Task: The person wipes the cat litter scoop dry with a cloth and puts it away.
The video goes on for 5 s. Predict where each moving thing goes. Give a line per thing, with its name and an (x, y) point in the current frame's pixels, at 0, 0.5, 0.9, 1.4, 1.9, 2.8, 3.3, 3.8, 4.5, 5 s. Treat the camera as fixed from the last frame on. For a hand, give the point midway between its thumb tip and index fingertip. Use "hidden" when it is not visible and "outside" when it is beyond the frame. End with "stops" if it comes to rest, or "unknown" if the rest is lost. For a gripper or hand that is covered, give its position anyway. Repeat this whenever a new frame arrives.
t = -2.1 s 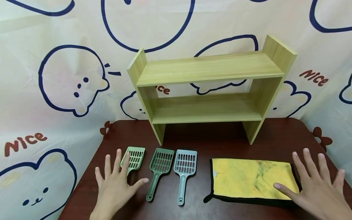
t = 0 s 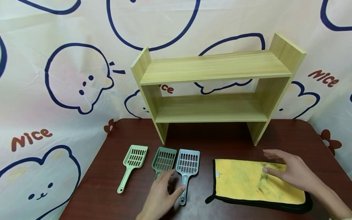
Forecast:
light blue litter scoop: (187, 169) (187, 169) (187, 168) (189, 169) (189, 169) (192, 170) (194, 165) (202, 165) (202, 153) (203, 146)
yellow cloth with black edging: (259, 183) (259, 183) (259, 183) (258, 183) (258, 183) (255, 181) (251, 172) (255, 176) (260, 164) (266, 157)
left hand: (177, 177) (180, 181) (183, 185) (181, 186) (178, 184) (175, 181) (175, 175) (181, 175) (184, 161) (185, 155)
right hand: (260, 161) (255, 162) (253, 165) (252, 168) (255, 168) (262, 170) (265, 165) (264, 163) (266, 148) (269, 139)

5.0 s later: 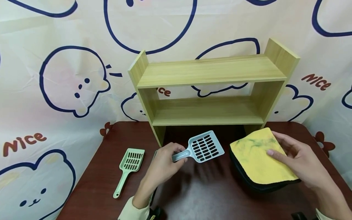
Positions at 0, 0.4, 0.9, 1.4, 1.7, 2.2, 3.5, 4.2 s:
light blue litter scoop: (200, 149) (203, 150) (202, 150) (202, 150) (199, 148) (210, 159) (217, 164) (213, 162)
yellow cloth with black edging: (262, 159) (256, 157) (252, 158) (253, 159) (256, 164) (247, 171) (237, 180) (244, 174)
left hand: (182, 157) (186, 156) (185, 157) (185, 156) (184, 154) (195, 163) (203, 169) (197, 165)
right hand: (265, 141) (258, 137) (252, 140) (255, 138) (254, 142) (240, 149) (227, 159) (237, 154)

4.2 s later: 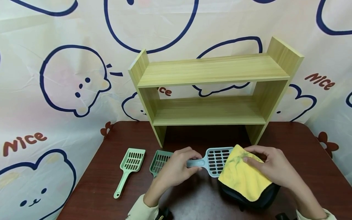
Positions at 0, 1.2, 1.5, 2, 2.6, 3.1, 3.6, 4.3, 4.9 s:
light blue litter scoop: (214, 163) (217, 168) (215, 164) (215, 163) (215, 163) (207, 154) (204, 151) (208, 154) (212, 153)
yellow cloth with black edging: (246, 175) (237, 181) (242, 177) (243, 176) (242, 176) (251, 165) (254, 160) (245, 161) (234, 163)
left hand: (198, 165) (206, 170) (201, 167) (201, 167) (202, 167) (191, 159) (188, 156) (193, 159) (195, 158)
right hand: (239, 154) (225, 162) (234, 156) (235, 155) (233, 155) (246, 147) (252, 143) (243, 144) (234, 146)

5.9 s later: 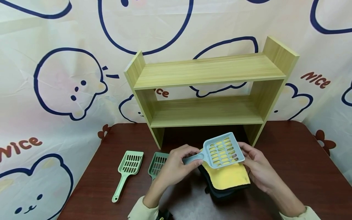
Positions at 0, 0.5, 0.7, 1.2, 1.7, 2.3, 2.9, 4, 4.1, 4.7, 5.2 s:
light blue litter scoop: (216, 153) (213, 153) (210, 153) (208, 155) (212, 153) (214, 154) (207, 153) (214, 150) (216, 150) (208, 154) (205, 157)
yellow cloth with black edging: (226, 167) (229, 166) (233, 164) (234, 165) (230, 166) (225, 169) (238, 163) (227, 166) (227, 166) (240, 163) (245, 157)
left hand: (199, 159) (197, 159) (193, 159) (192, 159) (196, 158) (198, 159) (192, 158) (199, 155) (199, 155) (193, 159) (189, 161)
right hand: (228, 150) (232, 148) (236, 146) (235, 145) (232, 146) (228, 150) (238, 144) (231, 145) (231, 145) (238, 144) (245, 140)

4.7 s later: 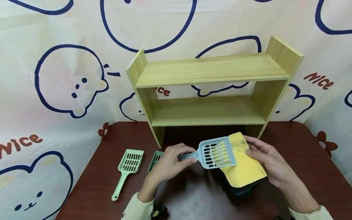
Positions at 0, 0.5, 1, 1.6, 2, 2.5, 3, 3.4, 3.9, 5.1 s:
light blue litter scoop: (210, 154) (206, 157) (209, 161) (212, 162) (214, 162) (218, 166) (216, 165) (213, 165) (208, 166) (212, 159)
yellow cloth with black edging: (241, 163) (246, 157) (243, 157) (238, 157) (236, 158) (229, 163) (232, 164) (237, 164) (234, 166) (228, 164)
left hand: (194, 159) (190, 160) (192, 163) (196, 164) (197, 165) (200, 167) (199, 166) (196, 166) (193, 167) (195, 161)
right hand: (240, 144) (247, 140) (244, 141) (240, 142) (238, 143) (231, 148) (232, 148) (236, 148) (234, 150) (229, 147)

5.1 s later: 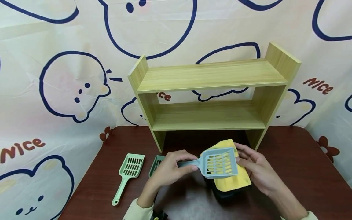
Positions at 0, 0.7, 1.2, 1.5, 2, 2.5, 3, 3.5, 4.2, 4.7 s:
light blue litter scoop: (212, 163) (207, 161) (200, 148) (199, 148) (203, 149) (207, 149) (202, 150) (202, 151) (207, 152) (205, 152)
yellow cloth with black edging: (228, 168) (234, 169) (230, 177) (231, 180) (226, 182) (222, 186) (229, 181) (229, 181) (223, 187) (224, 186)
left hand: (195, 165) (191, 163) (185, 155) (185, 155) (188, 156) (191, 156) (187, 157) (187, 157) (192, 158) (189, 159)
right hand: (229, 151) (236, 152) (230, 158) (229, 161) (224, 165) (219, 168) (228, 163) (229, 163) (220, 170) (224, 167)

